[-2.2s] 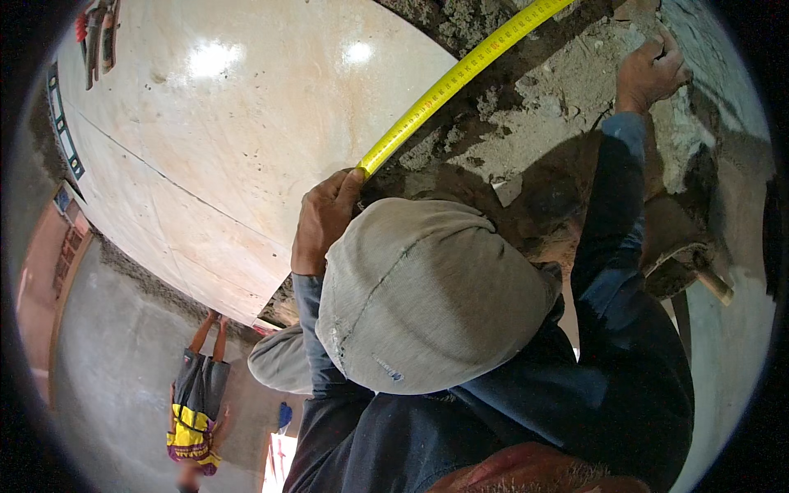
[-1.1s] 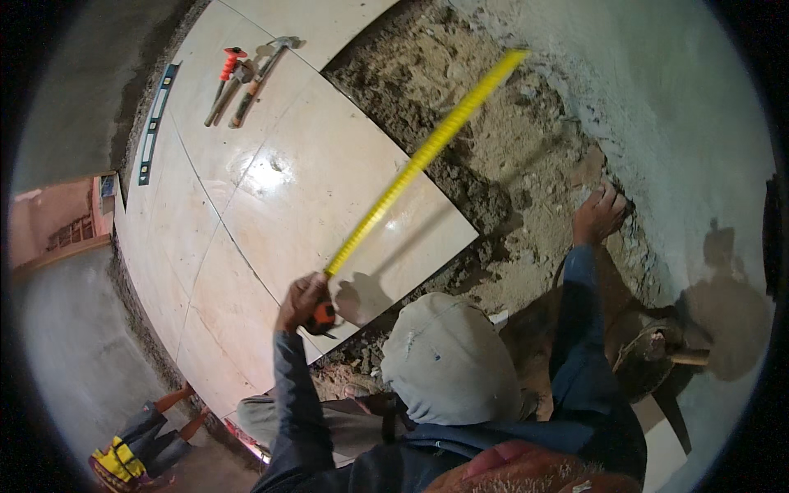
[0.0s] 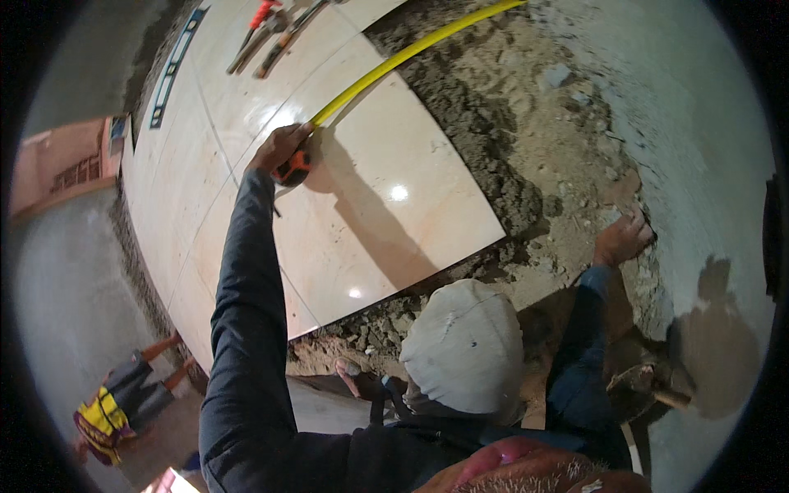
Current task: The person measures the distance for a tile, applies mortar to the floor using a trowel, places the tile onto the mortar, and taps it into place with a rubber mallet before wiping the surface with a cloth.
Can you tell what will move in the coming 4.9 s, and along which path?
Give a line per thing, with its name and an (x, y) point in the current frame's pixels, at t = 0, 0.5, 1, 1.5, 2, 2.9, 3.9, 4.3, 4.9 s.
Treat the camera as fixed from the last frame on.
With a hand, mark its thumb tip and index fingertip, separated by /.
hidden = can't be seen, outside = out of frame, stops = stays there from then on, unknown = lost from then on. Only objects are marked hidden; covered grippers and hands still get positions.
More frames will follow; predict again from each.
orange and black tape measure with yellow blade: (292, 168) (298, 172) (294, 185) (185, 318) (151, 412) hidden hidden hidden hidden
large cream marbled floor tile: (374, 191) (374, 191) (374, 191) (374, 191) (374, 191) (374, 191) (374, 191) (352, 192) (360, 176)
left hand: (310, 126)/(309, 137) (315, 126)/(315, 136) (310, 140)/(313, 150) (163, 307)/(172, 306) (136, 409)/(141, 404) (130, 380)/(124, 373) (357, 320)/(368, 323) (338, 309)/(347, 307) (337, 308)/(347, 303)
right hand: (626, 212)/(633, 206) (633, 214)/(639, 209) (632, 208)/(640, 204) (640, 189)/(648, 186) (655, 235)/(662, 234) (595, 298)/(601, 295) (551, 258)/(558, 253) (514, 206)/(521, 205) (523, 189)/(526, 190)

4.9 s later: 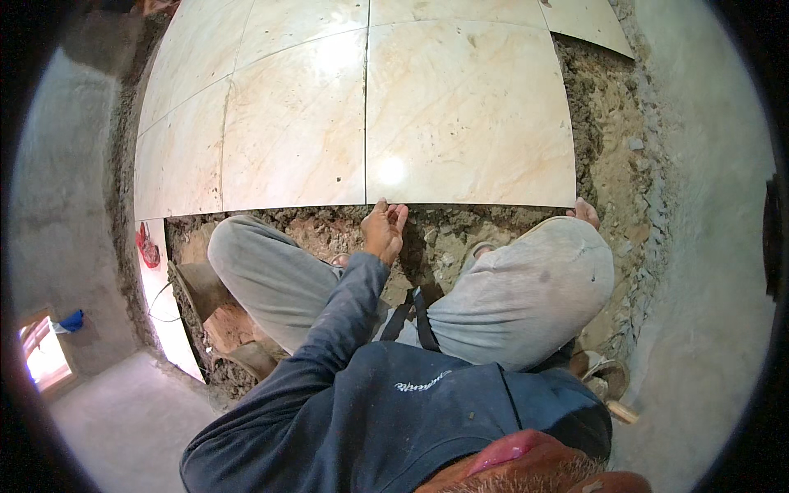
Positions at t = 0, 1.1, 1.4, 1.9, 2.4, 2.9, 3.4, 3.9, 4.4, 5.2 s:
large cream marbled floor tile: (469, 111) (474, 107) (469, 111) (472, 106) (473, 113) (488, 159) (463, 137) stops
rubber mallet with wooden handle: hidden hidden hidden hidden hidden hidden (540, 309) (580, 288) (649, 240) (404, 49)
left hand: (380, 200)/(388, 202) (382, 199)/(392, 202) (380, 199)/(387, 203) (378, 192)/(385, 195) (374, 195)/(382, 199) (382, 238)/(394, 241) (277, 130)/(292, 116) (302, 79)/(308, 79) (333, 125)/(316, 111) (332, 131)/(313, 118)
right hand: (579, 198)/(576, 202) (576, 194)/(578, 204) (578, 197)/(578, 206) (581, 198)/(577, 209) (582, 198)/(579, 208) (575, 261)/(578, 262) (598, 320)/(601, 314) (556, 308)/(561, 298) (684, 250)/(695, 235) (433, 75)/(447, 41)

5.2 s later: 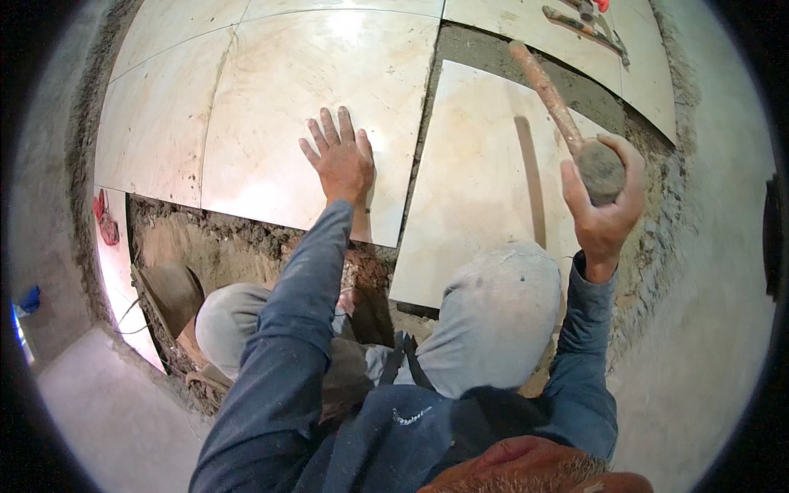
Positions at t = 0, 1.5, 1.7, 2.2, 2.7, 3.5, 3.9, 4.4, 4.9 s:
rubber mallet with wooden handle: (573, 136) (544, 84) (561, 104) (548, 94) (547, 81) (584, 134) (566, 91) (559, 104) (549, 85)
right hand: (562, 158)/(599, 132) (531, 94)/(557, 80) (551, 123)/(580, 106) (538, 106)/(567, 91) (532, 106)/(558, 96) (570, 142)/(600, 129) (553, 91)/(581, 87) (551, 97)/(577, 93) (548, 90)/(572, 81)

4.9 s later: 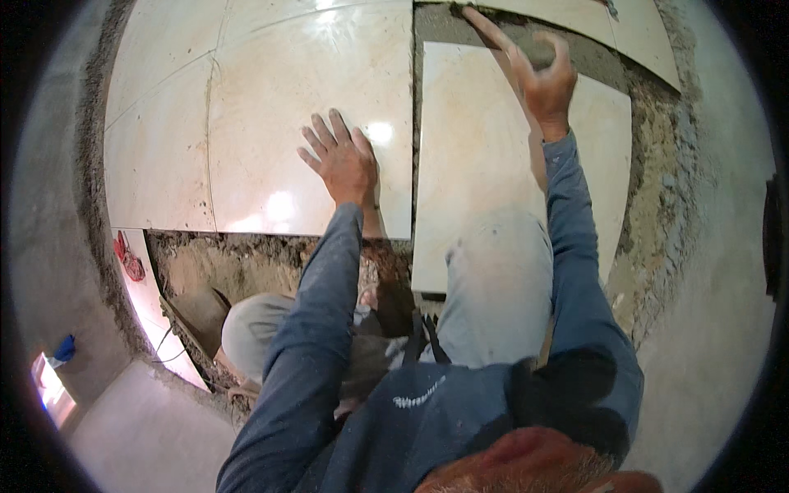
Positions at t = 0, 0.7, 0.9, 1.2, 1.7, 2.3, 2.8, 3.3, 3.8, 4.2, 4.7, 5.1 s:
rubber mallet with wooden handle: (515, 49) (511, 48) (530, 65) (496, 46) (504, 53) (571, 32) (571, 24) (575, 15) (547, 16) (691, 174) (603, 342) (594, 335)
left hand: (351, 134)/(325, 114) (349, 126)/(322, 107) (347, 135)/(322, 115) (355, 132)/(328, 113) (349, 136)/(323, 116) (413, 23)/(406, 4) outside outside (346, 154)/(348, 127) (364, 193)/(351, 155) (420, 160)/(403, 130) (389, 158)/(374, 137)
right hand: (517, 54)/(540, 39) (509, 57)/(534, 46) (530, 80)/(557, 65) (495, 56)/(521, 40) (501, 66)/(525, 50) (577, 19)/(585, 12) outside outside outside (716, 192)/(717, 184) (580, 352)/(592, 344) (607, 361)/(611, 358)

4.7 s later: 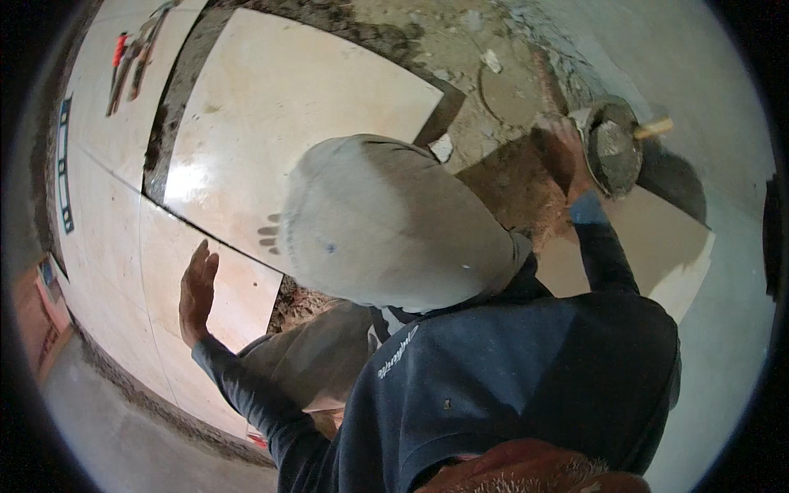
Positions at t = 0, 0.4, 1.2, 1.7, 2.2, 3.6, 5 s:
rubber mallet with wooden handle: (551, 105) (527, 115) (527, 115) hidden hidden hidden hidden
steel trowel with wooden handle: (636, 133) (636, 133) (662, 94) outside (336, 8) (124, 149) (128, 184)
left hand: (212, 256)/(204, 245) (210, 272)/(207, 263) (214, 274)/(204, 264) (226, 339)/(218, 335) (244, 356)/(239, 352) (261, 445)/(250, 432) (262, 448)/(248, 434)
right hand: (543, 140)/(542, 120) (581, 113)/(580, 106) (674, 135)/(678, 117) outside (359, 6)/outside (171, 84)/(163, 74) (149, 131)/(145, 132)

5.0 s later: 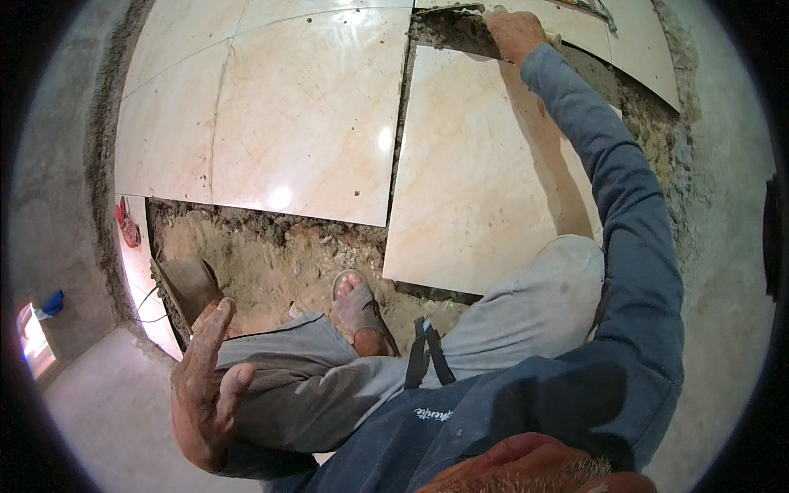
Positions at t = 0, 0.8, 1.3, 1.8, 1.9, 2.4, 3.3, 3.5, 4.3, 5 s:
steel trowel with wooden handle: (466, 17) (639, 105) (423, 39) (144, 281) (143, 275) (170, 291) (169, 257) (268, 170) (512, 12) (577, 77)
left hand: (249, 365)/(222, 311) (172, 329)/(159, 296) (288, 319)/(270, 316) (297, 313)/(275, 312) (295, 313)/(274, 311) (303, 311)/(278, 309) (302, 324)/(281, 321) (289, 328)/(271, 328) (98, 299)/(98, 254) (336, 201)/(331, 158)
right hand: (501, 27)/(497, 20) (645, 142)/(655, 129) (508, 69)/(502, 33) (140, 275)/(133, 257) (141, 270)/(135, 253) (164, 291)/(169, 270) (170, 254)/(195, 228) (289, 175)/(325, 153) (531, 62)/(536, 43) (582, 100)/(590, 98)

